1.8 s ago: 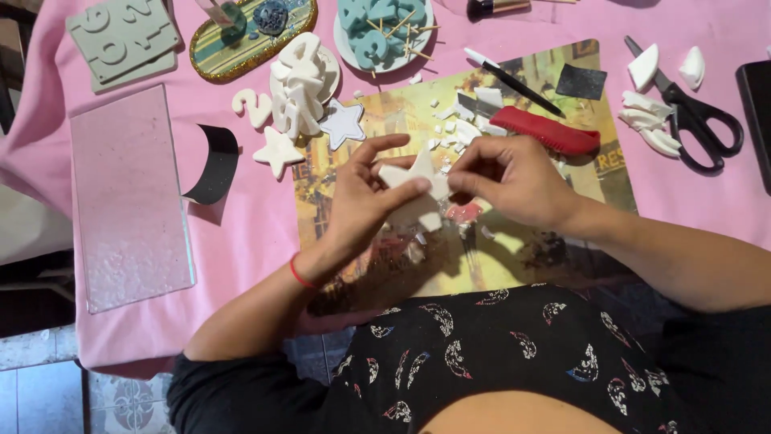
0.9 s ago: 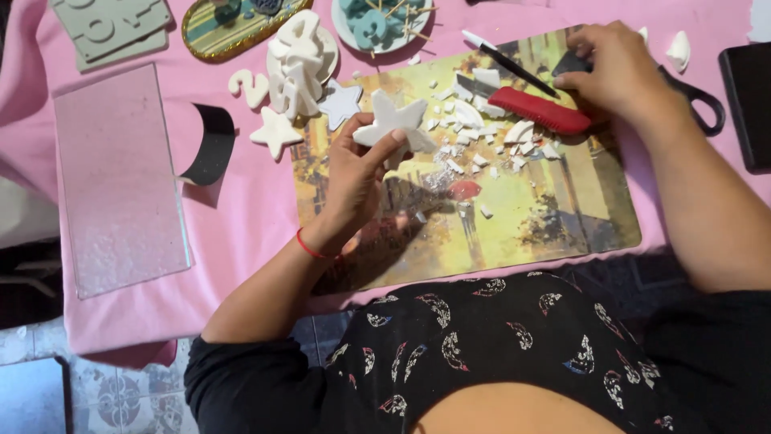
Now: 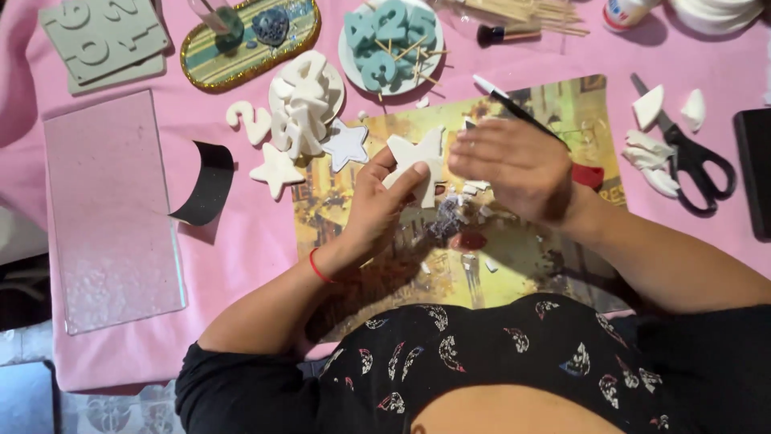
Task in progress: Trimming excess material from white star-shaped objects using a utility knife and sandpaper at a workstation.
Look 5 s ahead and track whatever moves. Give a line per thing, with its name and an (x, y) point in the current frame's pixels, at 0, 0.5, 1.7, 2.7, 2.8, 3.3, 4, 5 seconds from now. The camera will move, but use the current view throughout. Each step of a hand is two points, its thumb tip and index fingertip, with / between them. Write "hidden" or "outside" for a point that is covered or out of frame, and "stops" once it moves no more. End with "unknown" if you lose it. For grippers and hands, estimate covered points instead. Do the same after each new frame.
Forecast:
white star cutout: (417, 163) (411, 156) (417, 159) (420, 173) (420, 174) (422, 173) (434, 178) (430, 179)
left hand: (425, 168)/(417, 159) (419, 160)/(415, 142) (426, 161)/(419, 149) (446, 180)/(419, 166) (449, 180)/(424, 168) (436, 181)/(418, 167) (448, 186)/(422, 184) (441, 177)/(415, 179)
right hand: (481, 172)/(453, 168) (478, 182)/(451, 160) (488, 171)/(463, 148) (470, 170)/(448, 160) (472, 174)/(454, 164) (502, 129)/(478, 123) (463, 155)/(454, 144) (463, 162)/(447, 139)

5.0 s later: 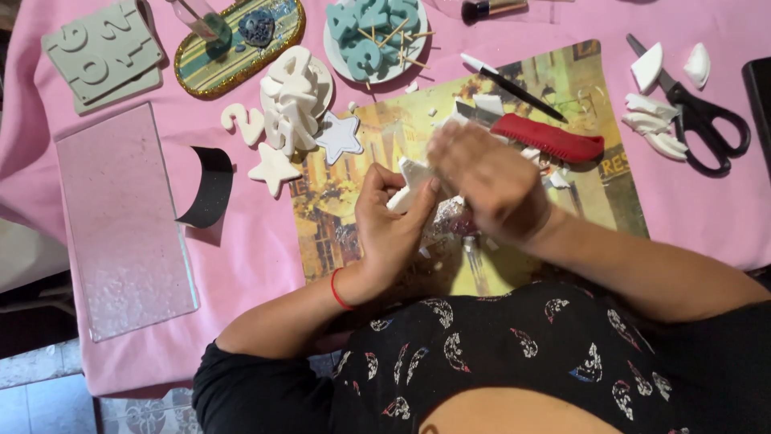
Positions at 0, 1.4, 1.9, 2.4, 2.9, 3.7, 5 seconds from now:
left hand: (426, 181)/(401, 185) (433, 178)/(403, 180) (422, 180)/(394, 182) (433, 179)/(401, 181) (429, 179)/(397, 180) (446, 190)/(428, 164) (450, 202)/(437, 155)
right hand: (444, 164)/(427, 143) (443, 172)/(427, 145) (450, 190)/(420, 156) (444, 170)/(430, 139) (437, 183)/(417, 160) (462, 188)/(435, 158) (464, 201)/(443, 158)

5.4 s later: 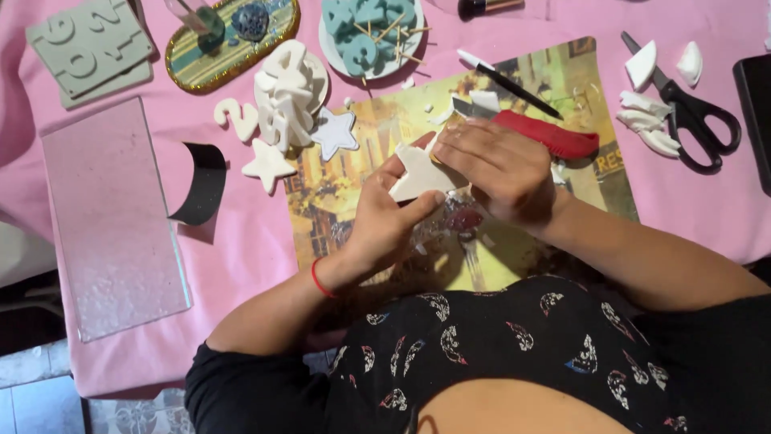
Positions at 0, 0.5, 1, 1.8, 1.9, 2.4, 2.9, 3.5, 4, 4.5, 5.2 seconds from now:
small black sandpaper square: (440, 153) hidden hidden hidden hidden hidden (472, 93) (468, 128) (472, 138) (474, 146) (457, 135)
left hand: (450, 195)/(437, 148) (451, 196)/(436, 148) (454, 196)/(437, 148) (448, 202)/(435, 154) (453, 199)/(441, 145) (432, 185)/(429, 164) (431, 190)/(435, 179) (427, 188)/(429, 169) (437, 189)/(433, 169) (431, 187)/(431, 169) (428, 184)/(430, 166)
right hand: (457, 170)/(438, 150) (433, 189)/(429, 193) (443, 180)/(435, 177) (448, 199)/(421, 190) (479, 175)/(475, 199) (469, 140)/(443, 131) (482, 130)/(467, 126) (478, 128)/(471, 112) (476, 129)/(477, 111) (459, 138)/(462, 108) (463, 132)/(458, 124)

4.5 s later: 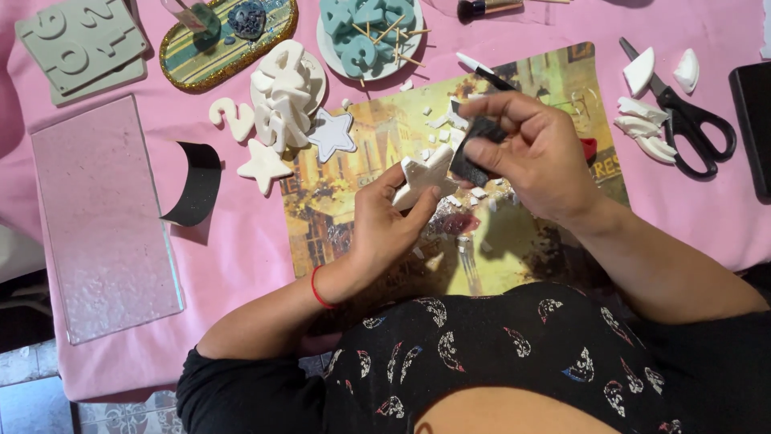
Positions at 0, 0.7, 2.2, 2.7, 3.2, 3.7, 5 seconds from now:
small black sandpaper square: (476, 151) (459, 139) hidden hidden hidden hidden hidden
left hand: (432, 191)/(432, 173) (428, 188)/(430, 170) (430, 192)/(431, 169) (433, 188)/(431, 168) (425, 187)/(427, 160) (427, 192)/(429, 156) (427, 189)/(430, 180)
right hand: (461, 143)/(464, 113) (464, 137)/(460, 128) (469, 133)/(453, 125) (474, 135)/(446, 122) (474, 129)/(444, 128) (476, 124)/(448, 122) (461, 154)/(436, 141)

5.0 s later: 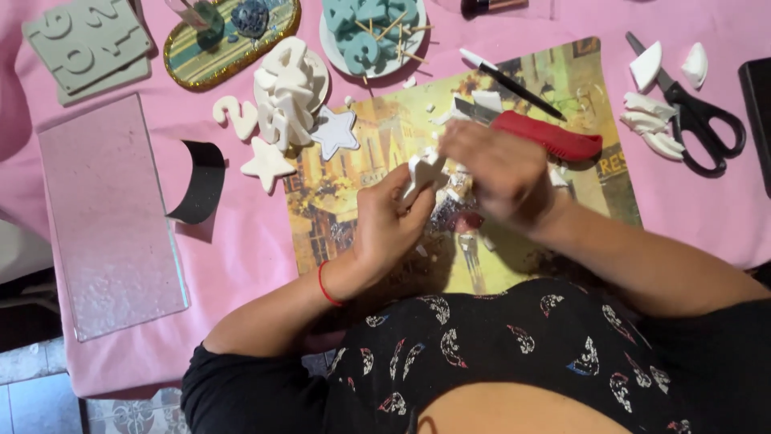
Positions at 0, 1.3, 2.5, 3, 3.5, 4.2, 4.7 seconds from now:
left hand: (427, 188)/(431, 178) (433, 180)/(426, 168) (417, 169)/(421, 172) stops
right hand: (462, 152)/(436, 140) (461, 154)/(447, 143) (492, 152)/(458, 147) (467, 151)/(458, 148) (456, 171)/(444, 171) (480, 160)/(450, 162) (469, 192)/(445, 181)

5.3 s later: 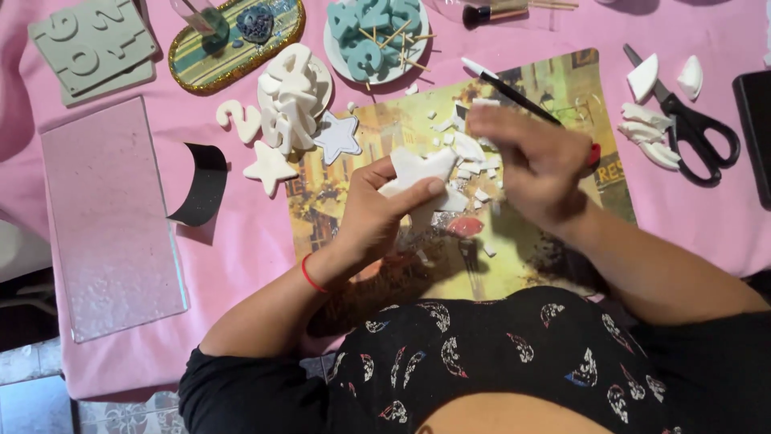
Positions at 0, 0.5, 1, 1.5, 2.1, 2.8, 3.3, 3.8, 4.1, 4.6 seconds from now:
left hand: (446, 180)/(432, 174) (437, 187)/(424, 171) (436, 188)/(427, 169) (435, 184)/(434, 168) (424, 184)/(431, 173) (431, 185)/(432, 174) (433, 181)/(434, 172) (437, 188)/(436, 178) (437, 186)/(424, 176) (442, 182)/(427, 179)
right hand: (494, 138)/(473, 134) (491, 144)/(461, 129) (466, 164)/(448, 152) (454, 213)/(438, 166) (465, 210)/(442, 166) (467, 167)/(452, 125) (460, 216)/(440, 165) (477, 176)/(442, 171) (499, 130)/(469, 110) (488, 155)/(460, 130)

